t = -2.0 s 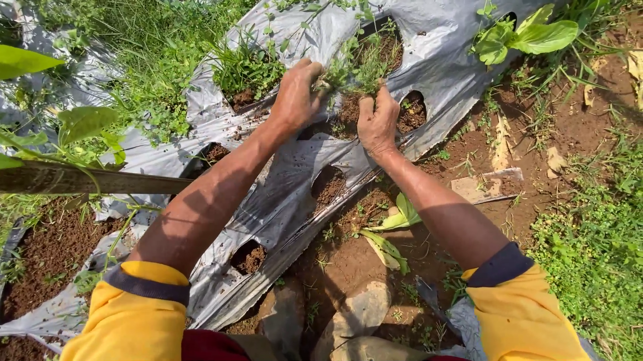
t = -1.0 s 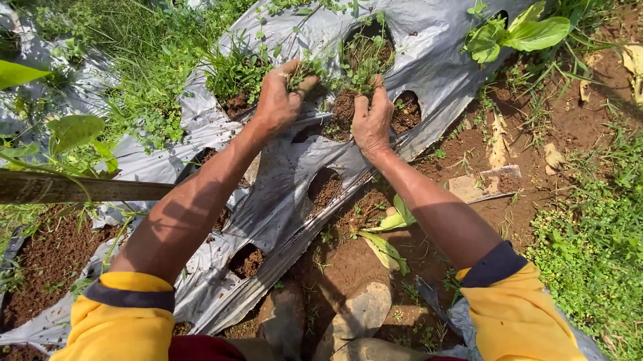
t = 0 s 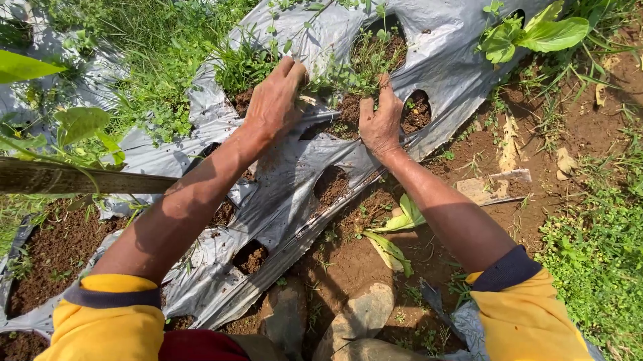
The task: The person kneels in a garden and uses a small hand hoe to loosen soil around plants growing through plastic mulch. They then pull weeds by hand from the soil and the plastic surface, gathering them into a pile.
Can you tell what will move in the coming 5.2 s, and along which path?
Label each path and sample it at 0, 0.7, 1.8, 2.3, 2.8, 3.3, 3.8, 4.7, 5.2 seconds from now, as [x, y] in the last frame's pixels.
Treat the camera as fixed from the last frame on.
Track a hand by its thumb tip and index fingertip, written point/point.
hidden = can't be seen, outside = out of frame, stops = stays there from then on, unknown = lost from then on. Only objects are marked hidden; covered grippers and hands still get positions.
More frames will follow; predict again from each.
leafy weed clump with soil root ball: [360, 78] [286, 65] [291, 64] [289, 66] [287, 67] [290, 65] [292, 69] stops
grassy weed tuft with roots: [242, 68] [242, 68] [242, 68] [247, 66] [245, 66] [248, 53] [260, 64] [253, 46] [256, 63]
left hand: [292, 93]/[295, 79] [254, 77]/[268, 63] [266, 64]/[265, 78] [237, 88]/[237, 75] [235, 94]/[232, 104] [263, 75]/[258, 77] [245, 70]/[241, 79] [250, 49]/[239, 69] [251, 83]/[241, 75]
right hand: [370, 96]/[371, 89] [301, 76]/[301, 58] [308, 77]/[312, 55] [307, 77]/[310, 57] [306, 82]/[309, 63] [308, 80]/[310, 60] [307, 83]/[309, 67] [309, 77]/[316, 53] [310, 78]/[318, 54]

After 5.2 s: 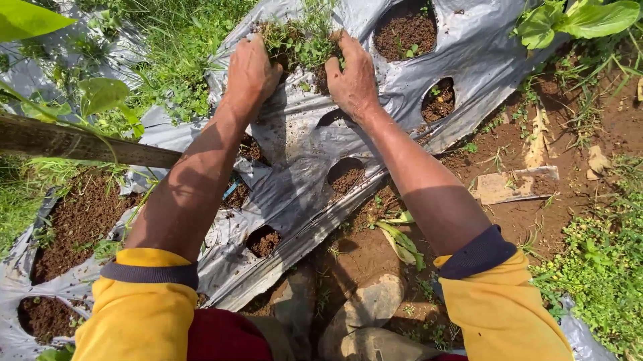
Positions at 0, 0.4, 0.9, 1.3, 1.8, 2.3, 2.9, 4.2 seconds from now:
leafy weed clump with soil root ball: [318, 46] [327, 44] [332, 41] [333, 40] [335, 42] [333, 36] [333, 39] [450, 221]
grassy weed tuft with roots: [277, 40] [288, 20] [298, 27] [276, 20] [290, 40] [292, 26] [276, 30] [456, 212]
left hand: [271, 61]/[262, 52] [288, 19]/[267, 15] [295, 52]/[283, 44] [266, 3]/[231, 15] [276, 68]/[271, 38] [291, 53]/[277, 57] [285, 48]/[267, 50] [458, 234]/[452, 190]
right hand: [333, 57]/[343, 32] [344, 48]/[341, 31] [348, 47]/[345, 37] [349, 44]/[346, 23] [350, 46]/[349, 31] [347, 48]/[348, 26] [351, 47]/[350, 24] [448, 240]/[467, 232]

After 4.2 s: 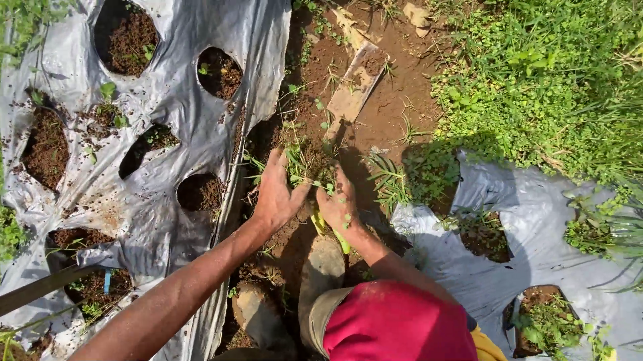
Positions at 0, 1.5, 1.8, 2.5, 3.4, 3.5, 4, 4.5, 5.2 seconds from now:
leafy weed clump with soil root ball: [320, 165] [392, 94] stops
small green weed with soil clod: hidden outside outside outside outside outside outside outside [2, 171]
left hand: [306, 181]/[280, 147] outside/[167, 341] outside outside outside outside outside/[10, 245] [42, 204]/[33, 204] [9, 216]/[7, 208]
right hand: [319, 186]/[336, 165] [180, 205]/[169, 189] [60, 229]/[57, 215] outside [9, 239]/[3, 230] [13, 236]/[10, 229] outside outside/[16, 191] outside/[28, 173]

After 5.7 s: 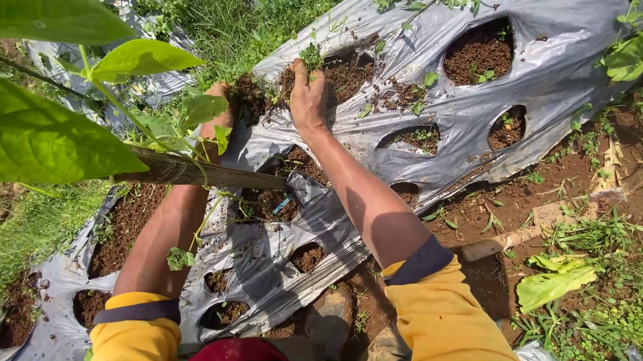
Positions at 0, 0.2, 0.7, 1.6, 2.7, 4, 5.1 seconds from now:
small green weed with soil clod: [303, 64] [302, 65] [317, 71] [478, 69] hidden hidden hidden
small grass weed with dark soil: [241, 92] [238, 89] [197, 114] [427, 140] [410, 4] [412, 5] outside
left hand: [204, 136]/[213, 110] [204, 129]/[212, 127] [189, 141]/[198, 150] [440, 147]/[432, 155] [422, 9]/outside [416, 4]/outside [418, 2]/outside
right hand: [301, 64]/[307, 74] [297, 68]/[304, 77] [319, 73]/[316, 68] [485, 89]/[483, 66] outside outside outside

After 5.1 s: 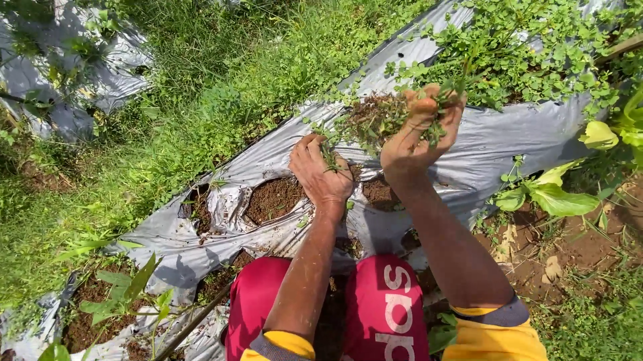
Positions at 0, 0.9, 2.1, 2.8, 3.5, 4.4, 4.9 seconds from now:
small grass weed with dark soil: [330, 156] [327, 163] [331, 164] [331, 162] [333, 171] [339, 173] [371, 219]
sprawling round-leaved weed: [380, 118] [346, 121] [345, 126] [357, 119] [423, 108] [429, 271] [477, 292]
left hand: [338, 163]/[326, 147] [338, 163]/[324, 146] [335, 161]/[319, 136] [336, 162]/[319, 133] [338, 163]/[322, 137] [348, 174]/[333, 149] [389, 218]/[379, 207]
right hand: [405, 119]/[446, 102] [375, 138]/[368, 117] [368, 125]/[365, 112] [371, 124]/[374, 114] [432, 129]/[449, 119] [445, 304]/[458, 305] [491, 323]/[527, 334]

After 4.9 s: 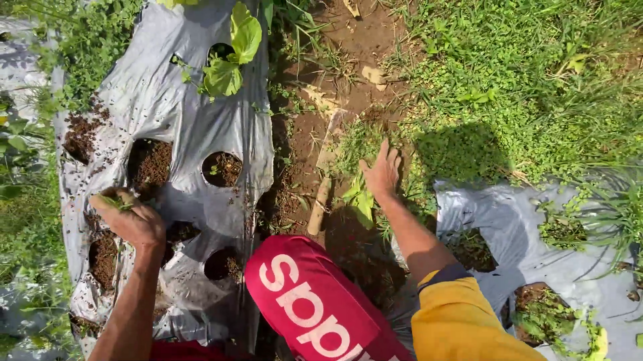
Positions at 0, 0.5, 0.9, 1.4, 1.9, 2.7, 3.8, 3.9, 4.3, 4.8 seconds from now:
small grass weed with dark soil: [115, 203] [315, 191] hidden hidden hidden hidden hidden hidden hidden hidden
sprawling round-leaved weed: [356, 148] [345, 159] [343, 157] [341, 158] [360, 139] [314, 95] stops
left hand: [121, 190]/[122, 189] [322, 197]/[316, 190] [322, 207]/[319, 191] [215, 176]/[215, 165] [155, 131]/[154, 95] [190, 105]/[145, 44] [197, 109]/[153, 51] [195, 107]/[151, 49] [193, 115]/[145, 52] [85, 80]/[33, 71]
right hand: [359, 159]/[388, 138] [340, 186]/[360, 170] [340, 186]/[360, 171] [334, 187]/[355, 172] [360, 142]/[391, 134] [243, 77]/[256, 65] [228, 69]/[223, 61] [245, 62]/[240, 59] [323, 104]/[342, 91] [150, 49]/[137, 32]

